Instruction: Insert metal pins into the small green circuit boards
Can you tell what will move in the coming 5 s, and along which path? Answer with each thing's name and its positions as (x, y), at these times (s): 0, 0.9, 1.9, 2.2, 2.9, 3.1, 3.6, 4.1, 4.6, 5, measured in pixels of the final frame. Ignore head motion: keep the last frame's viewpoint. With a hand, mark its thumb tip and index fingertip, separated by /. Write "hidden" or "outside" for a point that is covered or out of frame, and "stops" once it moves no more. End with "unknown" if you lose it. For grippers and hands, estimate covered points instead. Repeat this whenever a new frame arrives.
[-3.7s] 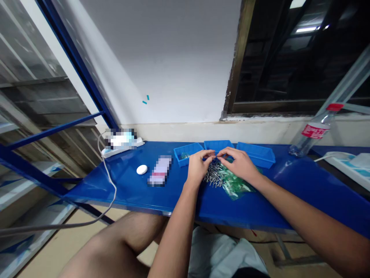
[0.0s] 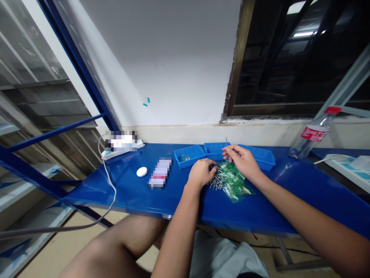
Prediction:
left hand: (217, 168)/(218, 165) (213, 167)/(215, 165) (210, 166)/(213, 164) (209, 164)/(213, 162) (208, 164)/(212, 162) (209, 164)/(212, 161) (209, 164)/(213, 162) (209, 163)/(213, 162) (214, 162)/(217, 156) (215, 159)/(214, 152)
right hand: (226, 149)/(223, 152) (227, 149)/(226, 150) (230, 144)/(227, 147) (222, 155)/(222, 158) (217, 168)/(212, 168) (217, 166)/(212, 167) (217, 167)/(213, 168) (217, 168)/(214, 169) (218, 157)/(219, 153) (218, 160)/(220, 155)

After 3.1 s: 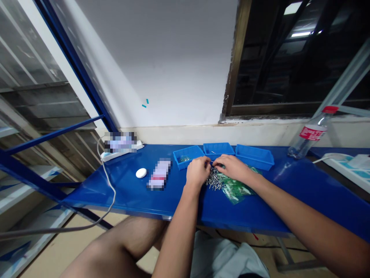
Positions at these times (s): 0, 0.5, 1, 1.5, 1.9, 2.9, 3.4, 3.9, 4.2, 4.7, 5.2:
left hand: (208, 164)/(211, 162) (208, 164)/(212, 162) (208, 164)/(212, 162) (213, 163)/(216, 157) (214, 159)/(213, 153) (214, 160)/(211, 149) (215, 161)/(216, 150) (218, 158)/(212, 147) (212, 155)/(211, 147) (204, 154)/(207, 150) (204, 154)/(208, 151)
right hand: (216, 167)/(212, 167) (216, 168)/(212, 168) (216, 168)/(213, 169) (217, 158)/(218, 154) (218, 161)/(219, 155) (216, 161)/(214, 159) (219, 155)/(220, 160) (215, 161)/(216, 160) (217, 155)/(217, 156) (216, 157)/(220, 161) (219, 191)/(218, 189)

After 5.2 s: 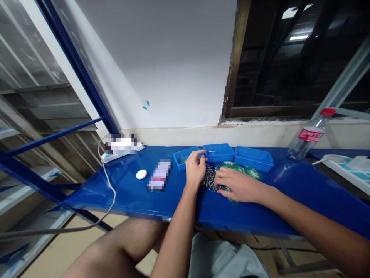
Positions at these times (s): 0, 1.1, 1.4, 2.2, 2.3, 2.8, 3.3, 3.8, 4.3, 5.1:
left hand: (204, 156)/(207, 152) (212, 157)/(213, 154) (216, 159)/(219, 157) (213, 161)/(210, 159) (212, 162)/(211, 160) (216, 159)/(215, 155) (214, 162)/(211, 152) (214, 158)/(209, 152) (217, 159)/(214, 152) (208, 160)/(210, 158)
right hand: (219, 192)/(218, 191) (220, 158)/(215, 158) (220, 160)/(216, 160) (218, 161)/(216, 161) (219, 162)/(216, 162) (221, 162)/(218, 158) (216, 162)/(216, 161) (220, 160)/(218, 165) (217, 161)/(216, 163) (215, 165)/(217, 167)

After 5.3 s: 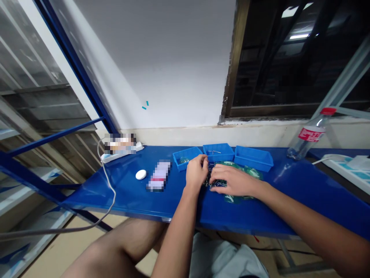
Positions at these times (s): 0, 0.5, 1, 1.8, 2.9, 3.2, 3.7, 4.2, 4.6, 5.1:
left hand: (207, 160)/(210, 157) (207, 160)/(210, 157) (207, 160)/(210, 158) (208, 159)/(212, 156) (216, 162)/(217, 160) (217, 159)/(212, 150) (215, 163)/(210, 149) (217, 165)/(214, 152) (216, 169)/(218, 155) (215, 158)/(211, 149)
right hand: (213, 190)/(213, 187) (214, 187)/(213, 189) (216, 185)/(214, 187) (218, 162)/(215, 160) (220, 165)/(218, 160) (222, 163)/(218, 158) (220, 163)/(215, 162) (216, 163)/(217, 163) (215, 165)/(219, 167) (215, 164)/(215, 167)

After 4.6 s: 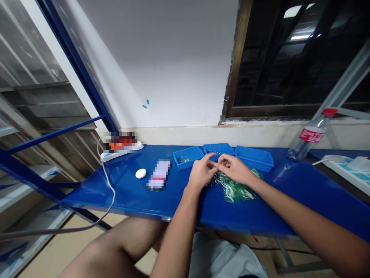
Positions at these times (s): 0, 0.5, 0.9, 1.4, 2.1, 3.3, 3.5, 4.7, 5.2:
small metal pin: (217, 163) (215, 156) (218, 157) (217, 156) (219, 156) (236, 138) (234, 139) hidden hidden
left hand: (216, 168)/(218, 154) (215, 157)/(211, 148) (219, 160)/(219, 159) (216, 157)/(217, 156) (220, 160)/(223, 156) (217, 168)/(217, 166) (216, 169)/(217, 167) (206, 165)/(212, 163) (207, 159)/(211, 156)
right hand: (215, 165)/(219, 166) (216, 164)/(215, 167) (218, 163)/(216, 164) (217, 162)/(212, 160) (219, 159)/(218, 159) (236, 144)/(230, 146) (234, 145)/(229, 147) (216, 180)/(214, 181) (212, 182)/(211, 184)

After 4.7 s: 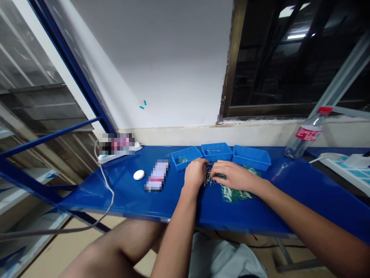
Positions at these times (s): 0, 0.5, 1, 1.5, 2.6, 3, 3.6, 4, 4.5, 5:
small metal pin: hidden hidden (216, 161) (216, 161) (215, 163) (216, 161) (215, 160) (216, 159) (227, 155) hidden
left hand: (204, 165)/(210, 163) (205, 159)/(208, 156) (215, 160)/(217, 161) (217, 163)/(216, 160) (215, 167)/(216, 160) (216, 162)/(216, 162) (215, 163)/(216, 160) (215, 161)/(215, 158) (212, 162)/(216, 157) (205, 161)/(209, 156)
right hand: (214, 180)/(212, 181) (210, 182)/(209, 184) (219, 163)/(218, 163) (220, 164)/(218, 163) (215, 165)/(217, 164) (219, 165)/(216, 163) (217, 162)/(219, 160) (217, 162)/(218, 160) (228, 157)/(228, 155) (238, 153)/(236, 151)

